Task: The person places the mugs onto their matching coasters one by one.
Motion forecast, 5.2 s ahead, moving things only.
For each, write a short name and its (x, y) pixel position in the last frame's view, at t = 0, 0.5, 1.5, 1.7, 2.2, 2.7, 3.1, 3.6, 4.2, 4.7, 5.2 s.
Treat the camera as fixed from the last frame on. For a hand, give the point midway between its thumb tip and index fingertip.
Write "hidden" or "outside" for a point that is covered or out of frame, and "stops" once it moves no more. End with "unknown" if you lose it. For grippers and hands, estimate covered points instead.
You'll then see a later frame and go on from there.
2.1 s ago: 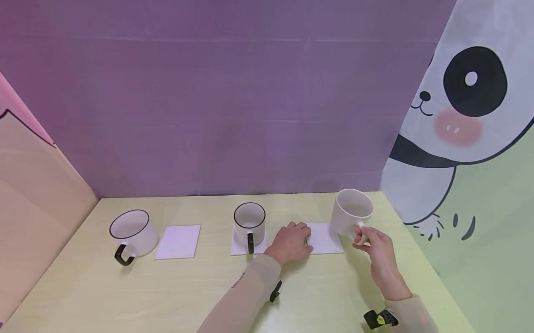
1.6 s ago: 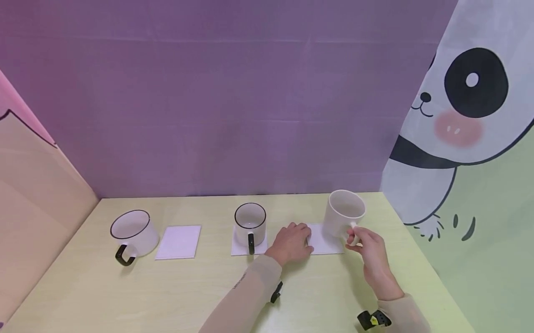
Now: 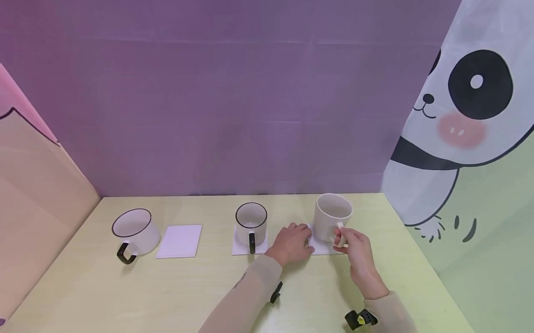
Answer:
left hand: (303, 241) (303, 242) (303, 240) (303, 240) (299, 239) (297, 243) (296, 248) (286, 248) (271, 243) (257, 240) (240, 236)
right hand: (328, 229) (326, 229) (324, 237) stops

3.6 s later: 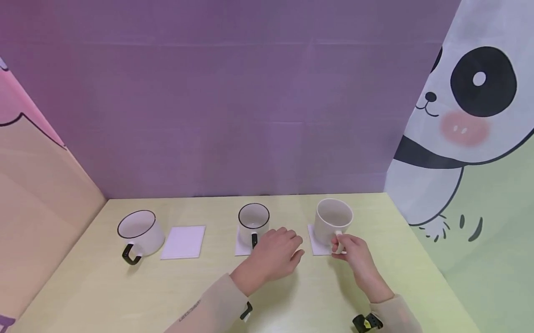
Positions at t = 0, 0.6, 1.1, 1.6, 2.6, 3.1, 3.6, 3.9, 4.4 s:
left hand: (289, 248) (273, 243) (260, 240) (243, 237) (206, 238) (191, 235) (177, 232) (165, 233) (151, 236)

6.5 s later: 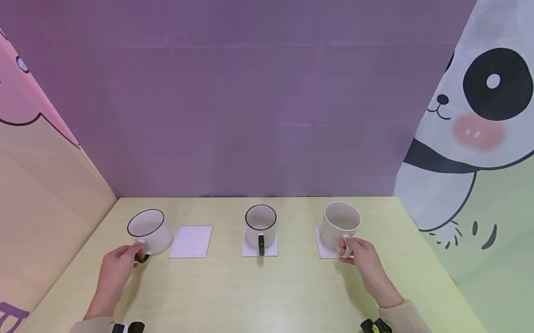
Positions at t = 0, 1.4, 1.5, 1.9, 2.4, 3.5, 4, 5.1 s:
right hand: (334, 241) (333, 240) (335, 241) (339, 240) (344, 236) (332, 230) (322, 228) (300, 230)

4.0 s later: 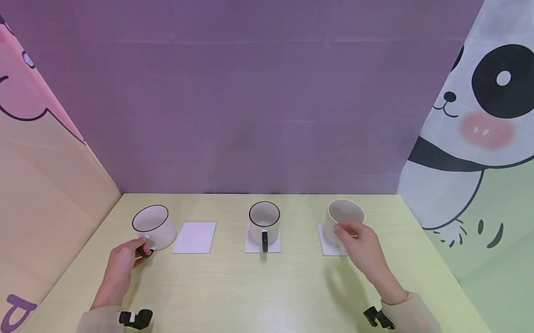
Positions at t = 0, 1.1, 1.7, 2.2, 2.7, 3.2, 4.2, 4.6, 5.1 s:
right hand: (326, 225) (304, 228) (294, 227) (288, 226) (276, 226) (264, 227) (249, 227) (240, 229) (233, 229)

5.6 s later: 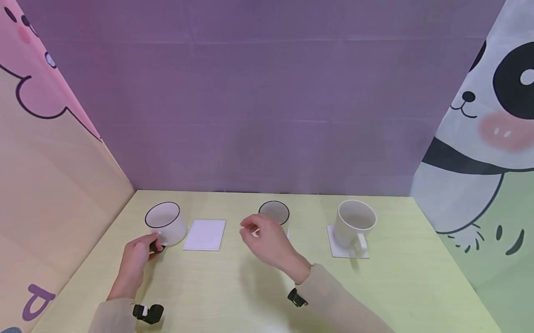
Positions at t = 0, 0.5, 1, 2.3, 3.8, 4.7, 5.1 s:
right hand: (236, 227) (231, 225) (225, 222) (213, 217) (209, 225) (211, 229) (213, 233)

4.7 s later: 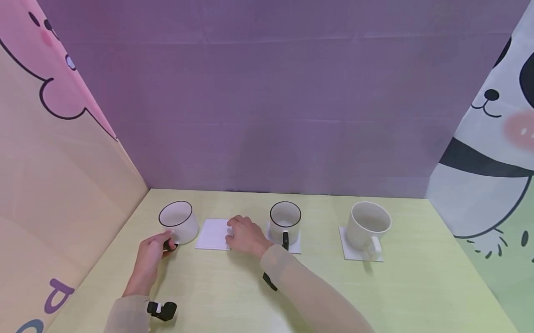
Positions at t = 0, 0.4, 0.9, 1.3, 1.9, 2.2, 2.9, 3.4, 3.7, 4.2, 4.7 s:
wide white mug with black rim and handle: (179, 223) (179, 223) (179, 223) (179, 222) (179, 223) (178, 222) (180, 216) (187, 217) (189, 217) (193, 217) (200, 216)
left hand: (169, 236) (169, 236) (170, 235) (171, 235) (170, 234) (169, 234) (170, 231) (175, 229) (178, 230) (182, 230) (188, 229)

